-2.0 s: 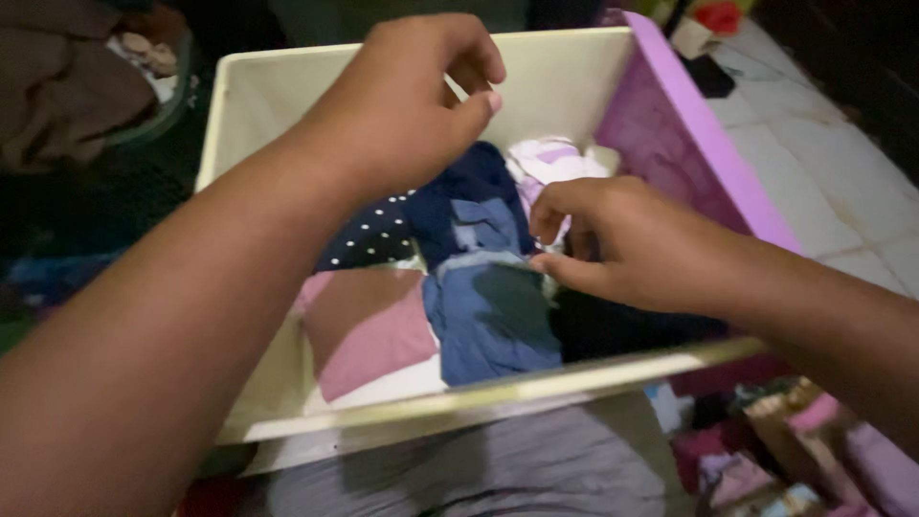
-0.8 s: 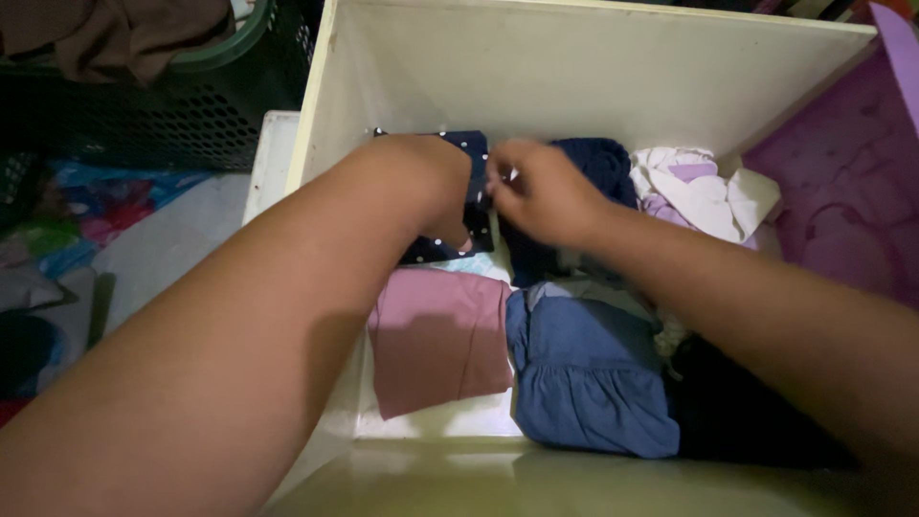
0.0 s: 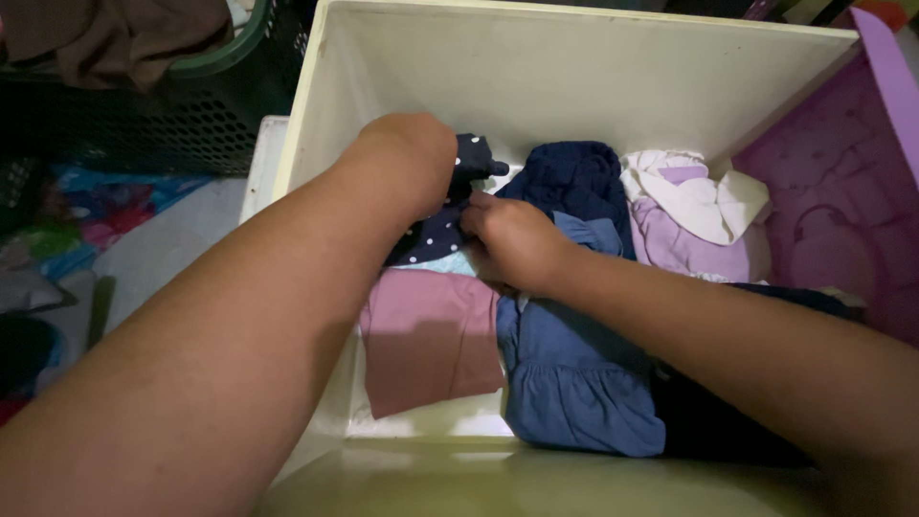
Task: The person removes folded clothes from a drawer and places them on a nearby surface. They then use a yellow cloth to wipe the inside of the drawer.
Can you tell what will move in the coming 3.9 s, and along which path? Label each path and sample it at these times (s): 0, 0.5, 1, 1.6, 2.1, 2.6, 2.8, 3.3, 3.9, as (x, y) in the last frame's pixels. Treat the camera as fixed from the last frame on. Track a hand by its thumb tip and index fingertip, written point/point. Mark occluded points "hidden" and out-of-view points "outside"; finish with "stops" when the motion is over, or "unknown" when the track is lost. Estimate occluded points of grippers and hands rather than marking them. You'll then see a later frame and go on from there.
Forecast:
navy polka-dot garment: (451, 204) (465, 145) (493, 112) (777, 192) outside outside outside outside outside
left hand: (420, 196)/(423, 181) (425, 175)/(428, 162) (419, 147)/(443, 97) (770, 247)/(711, 162) outside outside outside outside outside
right hand: (477, 250)/(473, 236) (456, 169)/(445, 159) (466, 219)/(453, 158) (817, 161)/(766, 148) outside outside outside outside outside

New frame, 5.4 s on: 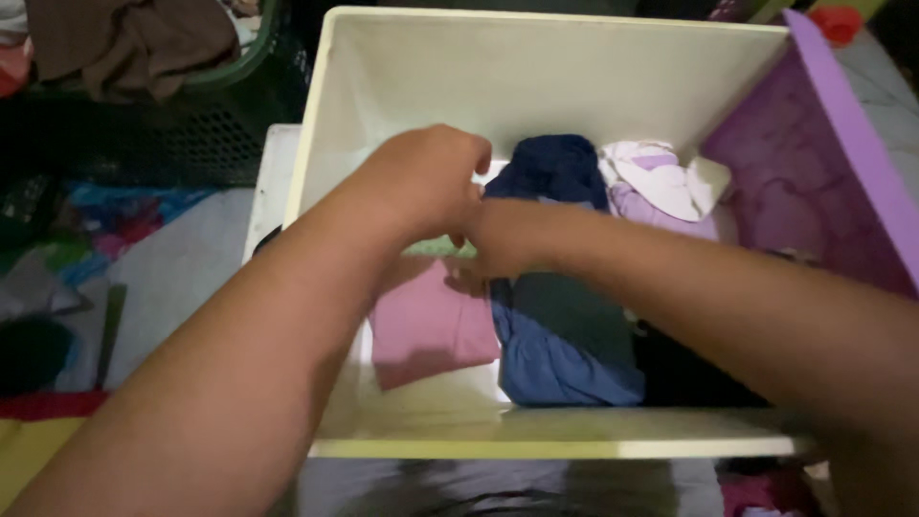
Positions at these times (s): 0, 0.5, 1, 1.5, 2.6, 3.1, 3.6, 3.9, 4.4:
dusty pink folded garment: (434, 322) (416, 337) (450, 280) (496, 230) outside outside outside outside outside
left hand: (474, 203)/(477, 172) (449, 238)/(453, 203) (432, 262)/(432, 218) (475, 190)/(484, 178) outside outside outside outside outside
right hand: (455, 284)/(456, 240) (448, 336)/(464, 308) (464, 244)/(451, 227) (488, 177)/(483, 145) outside outside outside outside outside

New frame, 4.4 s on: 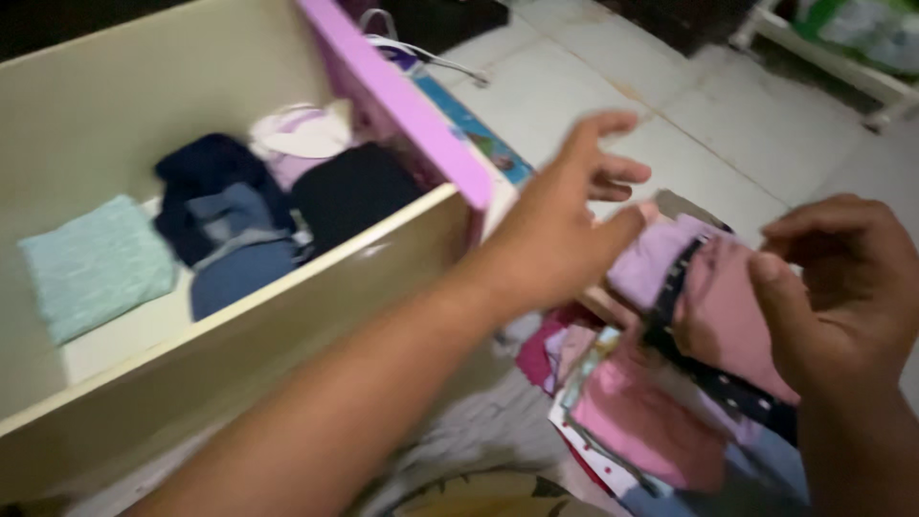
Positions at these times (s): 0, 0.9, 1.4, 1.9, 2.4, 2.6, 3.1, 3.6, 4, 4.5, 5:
mint patterned folded garment: (98, 266) (98, 266) (98, 266) (106, 293) outside outside outside (168, 109) (558, 221) (914, 364) (858, 415)
left hand: (645, 219)/(627, 131) outside (6, 181)/outside (15, 193)/(10, 172) outside outside outside (70, 79)/(103, 39) (549, 235)/(543, 143) (769, 417)/(766, 350) (781, 513)/(761, 440)
right hand: (763, 256)/(794, 246) (76, 268)/(91, 237) (108, 299)/(38, 257) (136, 269)/(89, 258) (36, 159)/(18, 148) (11, 182)/outside (19, 128)/(76, 105) (260, 10)/(228, 20) (647, 184)/(658, 113) outside (848, 422)/outside

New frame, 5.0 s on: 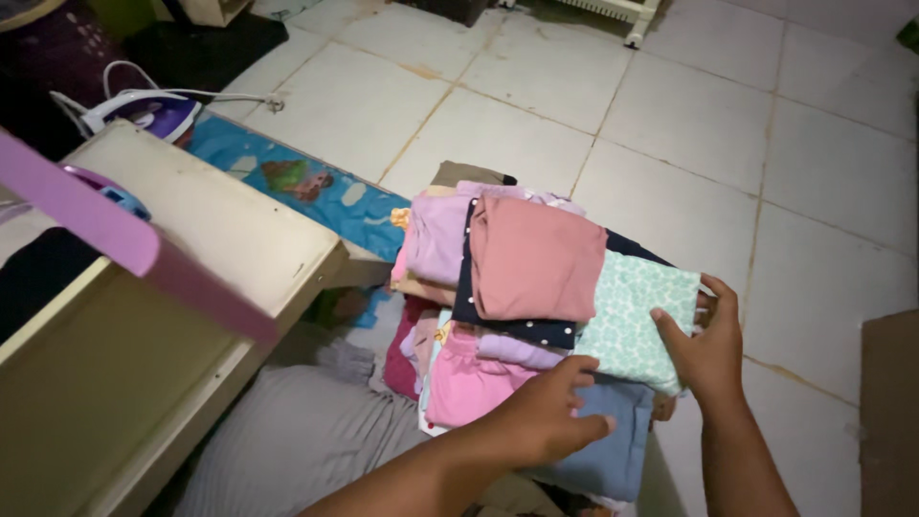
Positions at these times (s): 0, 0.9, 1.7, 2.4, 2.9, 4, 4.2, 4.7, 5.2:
blue denim garment: outside outside outside outside outside outside outside outside (357, 231)
left hand: (611, 428)/(592, 365) (399, 356)/(406, 281) outside outside outside outside outside outside (308, 292)/(292, 232)
right hand: (657, 315)/(703, 282) (651, 255)/(664, 223) outside outside (12, 466)/outside outside outside outside (434, 132)/(405, 77)

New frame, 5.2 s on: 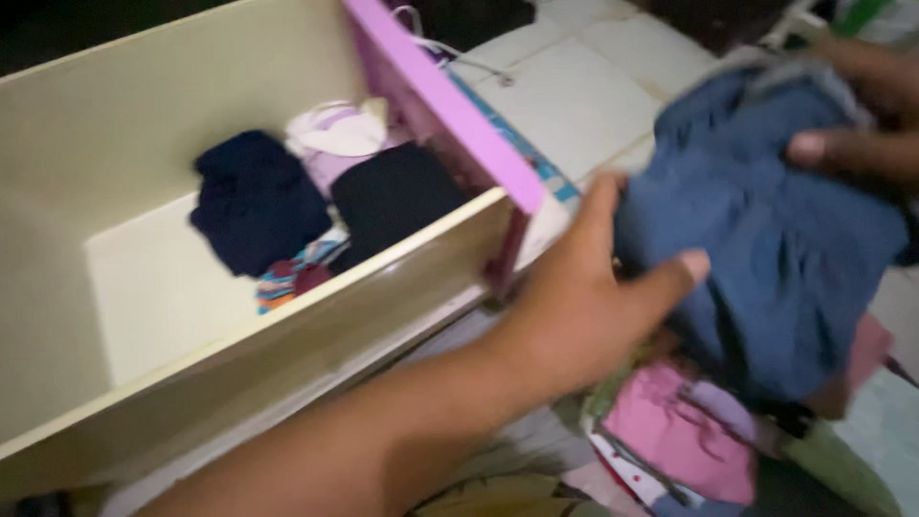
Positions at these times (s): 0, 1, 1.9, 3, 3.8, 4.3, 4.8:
blue denim garment: (761, 230) (804, 482) (793, 492) stops
plain navy garment: (258, 201) (258, 201) (258, 201) (258, 201) (236, 173) (177, 130) (47, 114)
left hand: (697, 268)/(652, 206) (771, 493)/(791, 452) (695, 378)/(722, 334) (99, 131)/(90, 109) (122, 147)/(119, 141) (105, 101)/(127, 136) (80, 112)/(46, 87)
right hand: (786, 153)/(766, 89) (816, 494)/(849, 490) outside (270, 250)/(233, 214) (277, 213)/(223, 183) (207, 130)/(184, 102) (151, 221)/(88, 173)

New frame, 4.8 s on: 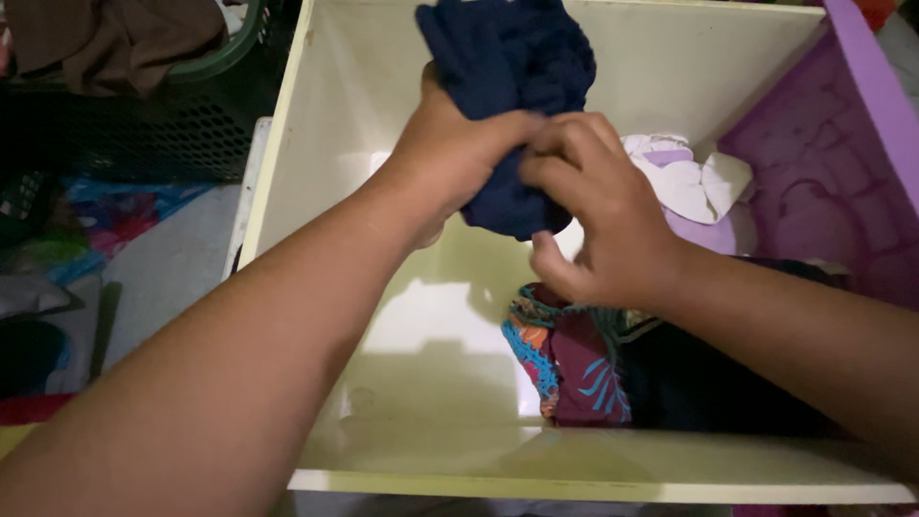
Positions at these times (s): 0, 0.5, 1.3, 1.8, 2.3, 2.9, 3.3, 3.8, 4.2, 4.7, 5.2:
plain navy garment: (510, 101) (532, 133) (687, 165) outside outside outside outside outside outside hidden hidden
left hand: (541, 111)/(492, 61) (511, 142)/(507, 94) (668, 155)/(683, 120) outside outside outside outside outside outside (817, 216)/(824, 189) (702, 261)/(693, 219)
right hand: (540, 237)/(531, 178) (612, 100)/(583, 69) (831, 116)/(813, 66) outside outside outside outside outside outside (815, 345)/(802, 313) (729, 301)/(702, 234)

